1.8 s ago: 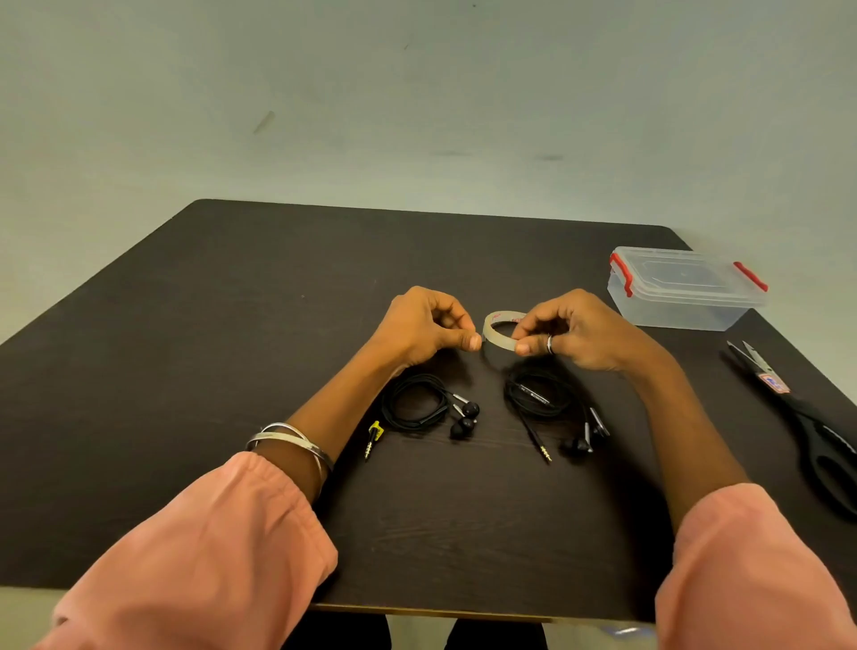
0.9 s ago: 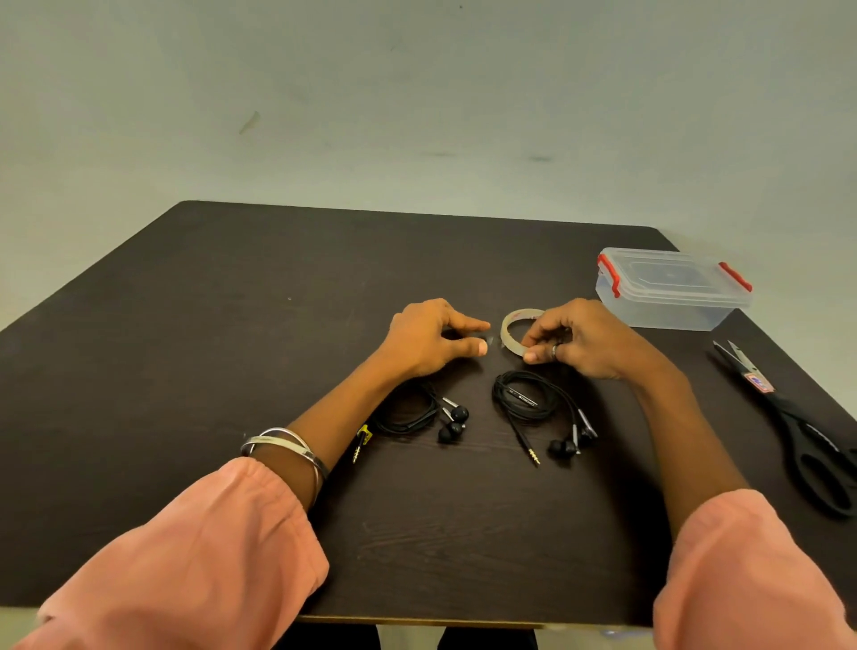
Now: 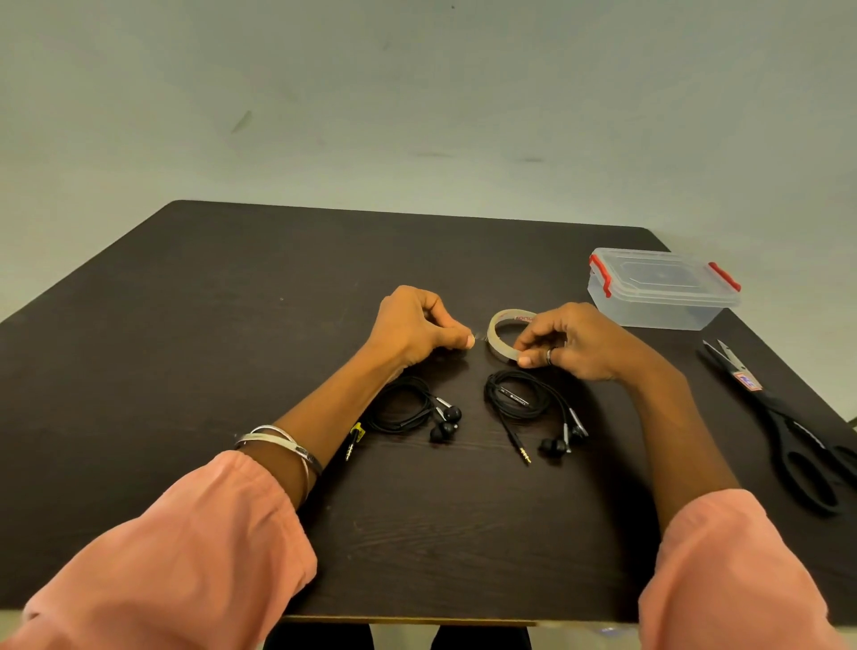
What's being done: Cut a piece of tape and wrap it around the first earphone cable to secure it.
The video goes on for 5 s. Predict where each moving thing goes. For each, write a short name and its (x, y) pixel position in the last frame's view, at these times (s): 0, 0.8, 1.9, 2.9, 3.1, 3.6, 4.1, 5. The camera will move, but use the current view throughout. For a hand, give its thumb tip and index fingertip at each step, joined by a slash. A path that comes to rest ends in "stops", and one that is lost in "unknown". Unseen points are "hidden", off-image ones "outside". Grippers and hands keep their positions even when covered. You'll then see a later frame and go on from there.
roll of clear tape: (514, 335) (536, 343) (515, 328) (561, 366) stops
black-handled scissors: (773, 410) (773, 410) (773, 410) (773, 410) (741, 395) (701, 391) (565, 309) (564, 325)
left hand: (469, 345)/(452, 336) (474, 354)/(462, 325) (456, 343)/(457, 328) (476, 344)/(476, 332) (477, 340)/(477, 335) (471, 331)/(467, 335) (463, 338)/(464, 333) (459, 343)/(462, 343)
right hand: (521, 363)/(508, 353) (516, 328)/(513, 313) (497, 357)/(490, 351) (720, 391)/(708, 381) (795, 450)/(814, 443) (748, 450)/(782, 417) (616, 359)/(636, 310) (633, 390)/(621, 311)

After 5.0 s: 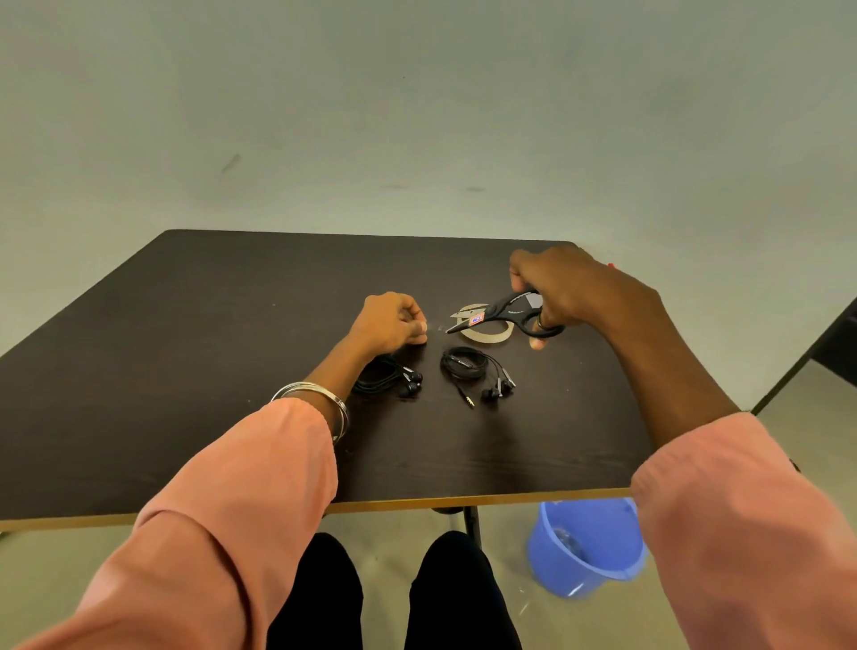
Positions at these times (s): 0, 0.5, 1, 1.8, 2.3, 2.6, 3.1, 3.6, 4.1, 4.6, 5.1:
black-handled scissors: (499, 312) (482, 316) (481, 316) (488, 316) (504, 310) (549, 320) (574, 370) stops
cut piece of clear tape: hidden hidden (431, 334) (428, 334) (439, 320) (438, 312) (453, 302) (443, 312) (439, 313) (420, 314) (393, 319)
left hand: (420, 328)/(422, 327) (422, 329)/(424, 330) (422, 329)/(424, 329) (411, 324)/(417, 325) (425, 314)/(429, 316) (428, 306)/(431, 311) (441, 304)/(448, 307) (442, 305)/(449, 296) (435, 305)/(433, 279) (424, 311)/(413, 269) (391, 319)/(389, 292)
right hand: (535, 341)/(522, 289) (516, 333)/(507, 290) (519, 316)/(508, 296) (504, 360)/(519, 303) (503, 340)/(525, 316) (536, 346)/(566, 341) (584, 397)/(607, 385) (450, 304)/(461, 291) (452, 297)/(457, 280) (424, 310)/(429, 288) (397, 323)/(391, 305)

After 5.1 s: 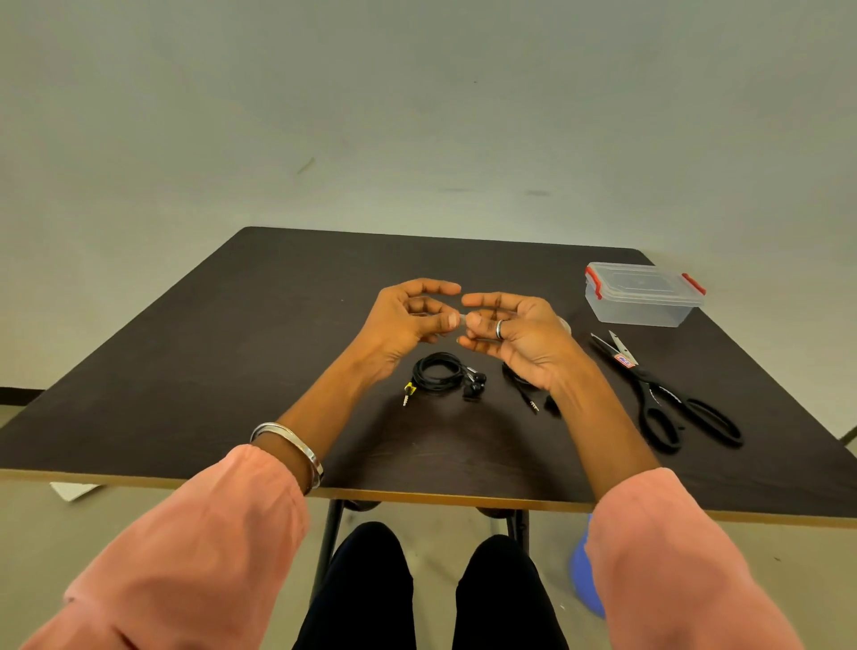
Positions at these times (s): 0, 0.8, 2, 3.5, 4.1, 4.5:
coiled black earphones with yellow plug: (441, 374) (441, 374) (432, 371) (444, 361) stops
cut piece of clear tape: (463, 319) (444, 331) (432, 341) (444, 339) stops
left hand: (462, 319)/(459, 293) (439, 328)/(441, 314) (429, 345)/(437, 342) (439, 332)/(444, 335) (432, 327)/(440, 329) (435, 325)/(444, 325)
right hand: (467, 323)/(461, 305) (456, 333)/(448, 337) (443, 346)/(432, 339) (459, 353)/(451, 342) (450, 321)/(444, 346) (449, 340)/(444, 343)

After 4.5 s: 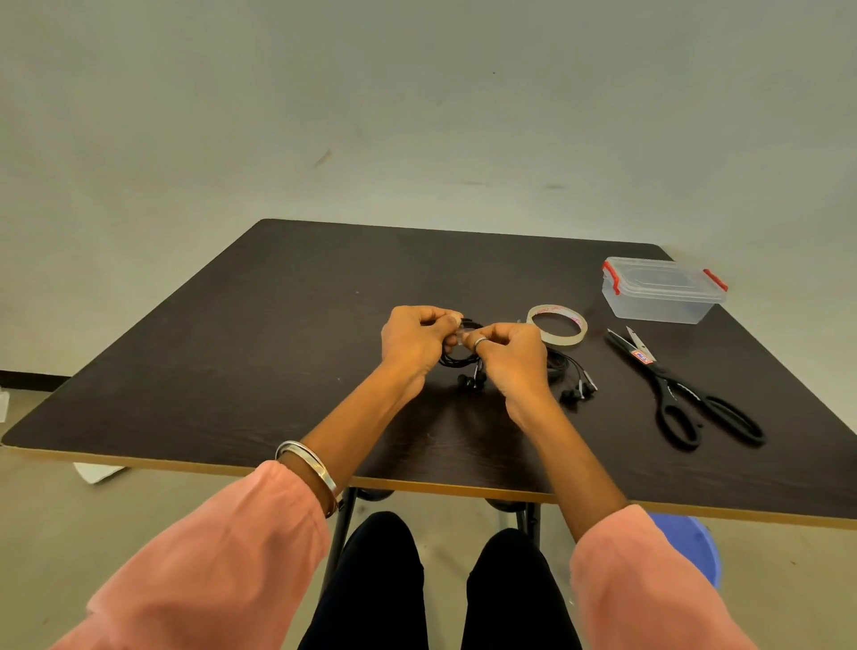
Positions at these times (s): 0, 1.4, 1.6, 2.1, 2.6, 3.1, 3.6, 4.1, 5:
coiled black earphones with yellow plug: (461, 348) (467, 360) (466, 361) (465, 369) (463, 378) (466, 383) (468, 380) (458, 380) (447, 371)
cut piece of clear tape: (461, 327) (469, 335) (469, 335) (471, 343) (472, 351) (474, 355) (473, 353) (461, 351) (445, 345)
left hand: (451, 318)/(459, 318) (462, 334)/(469, 327) (462, 336)/(473, 326) (462, 342)/(456, 307) (465, 347)/(460, 322) (469, 356)/(464, 325) (471, 350)/(466, 319) (458, 355)/(457, 351) (437, 349)/(440, 340)
right hand: (465, 334)/(460, 337) (478, 319)/(471, 330) (474, 328)/(473, 324) (474, 338)/(483, 324) (479, 351)/(482, 332) (492, 348)/(490, 315) (486, 345)/(481, 312) (485, 357)/(462, 328) (456, 358)/(456, 342)

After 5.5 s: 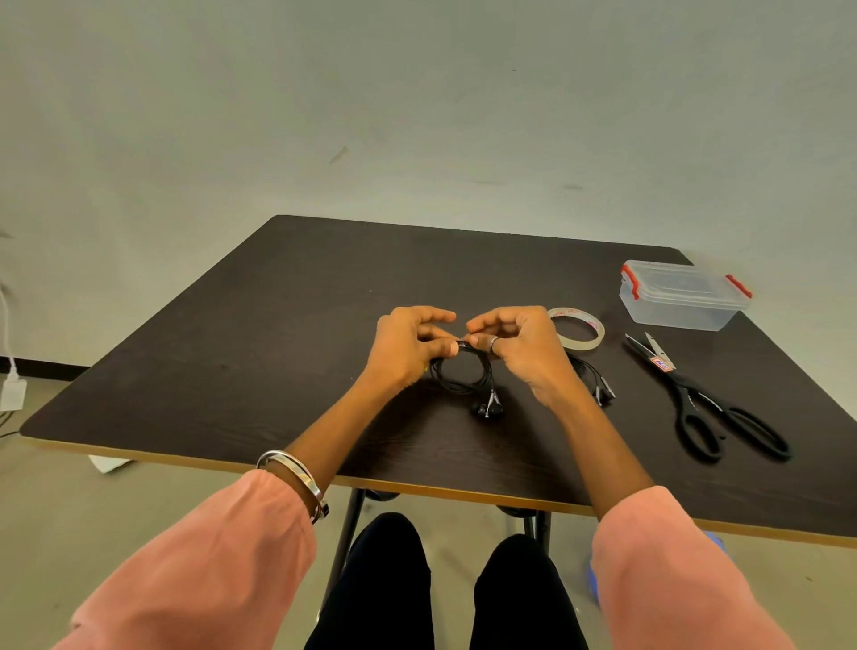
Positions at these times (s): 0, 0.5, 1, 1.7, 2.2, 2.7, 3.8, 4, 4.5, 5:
left hand: (453, 347)/(452, 315) (458, 350)/(462, 309) (455, 353)/(456, 307) (454, 346)/(453, 319) (454, 344)/(451, 320) (458, 353)/(457, 328) (455, 351)/(453, 333) (449, 348)/(448, 331) (439, 341)/(437, 329) (439, 348)/(443, 338)
right hand: (470, 340)/(467, 328) (475, 344)/(471, 328) (474, 348)/(468, 350) (470, 332)/(467, 353) (476, 350)/(468, 332) (470, 356)/(472, 320) (463, 345)/(459, 288) (455, 340)/(455, 278) (472, 359)/(461, 290) (457, 359)/(464, 337)

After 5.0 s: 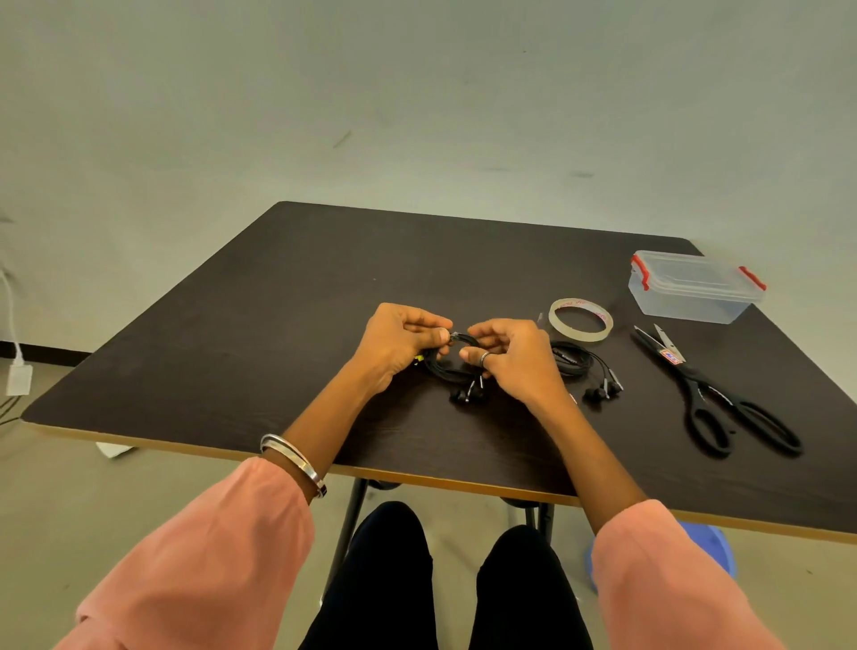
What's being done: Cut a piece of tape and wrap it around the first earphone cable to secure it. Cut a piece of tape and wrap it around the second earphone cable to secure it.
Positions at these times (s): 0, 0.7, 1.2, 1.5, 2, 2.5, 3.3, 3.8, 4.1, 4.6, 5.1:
black-handled scissors: (694, 381) (694, 381) (694, 381) (694, 381) (694, 381) (694, 381) (694, 381) (694, 381) (703, 383) (705, 342) (631, 310)
coiled black earphones with yellow plug: (453, 360) (400, 359) stops
cut piece of clear tape: (454, 335) (395, 342) stops
left hand: (443, 339)/(447, 329) (385, 327)/(384, 329) (477, 288)/(483, 290) (536, 307)/(529, 307) (546, 317)/(537, 318) (542, 323)/(539, 321) (520, 320)/(523, 318) (523, 313)/(523, 316) (523, 314)/(524, 318) (513, 312)/(517, 317) (504, 307)/(512, 311)
right hand: (462, 351)/(469, 328) (446, 337)/(438, 334) (559, 294)/(549, 293) (565, 306)/(568, 304) (556, 335)/(558, 314) (570, 329)/(563, 322) (594, 324)/(585, 320) (608, 328)/(613, 309) (699, 418)/(737, 408) (692, 358)/(730, 328) (642, 364)/(635, 274)

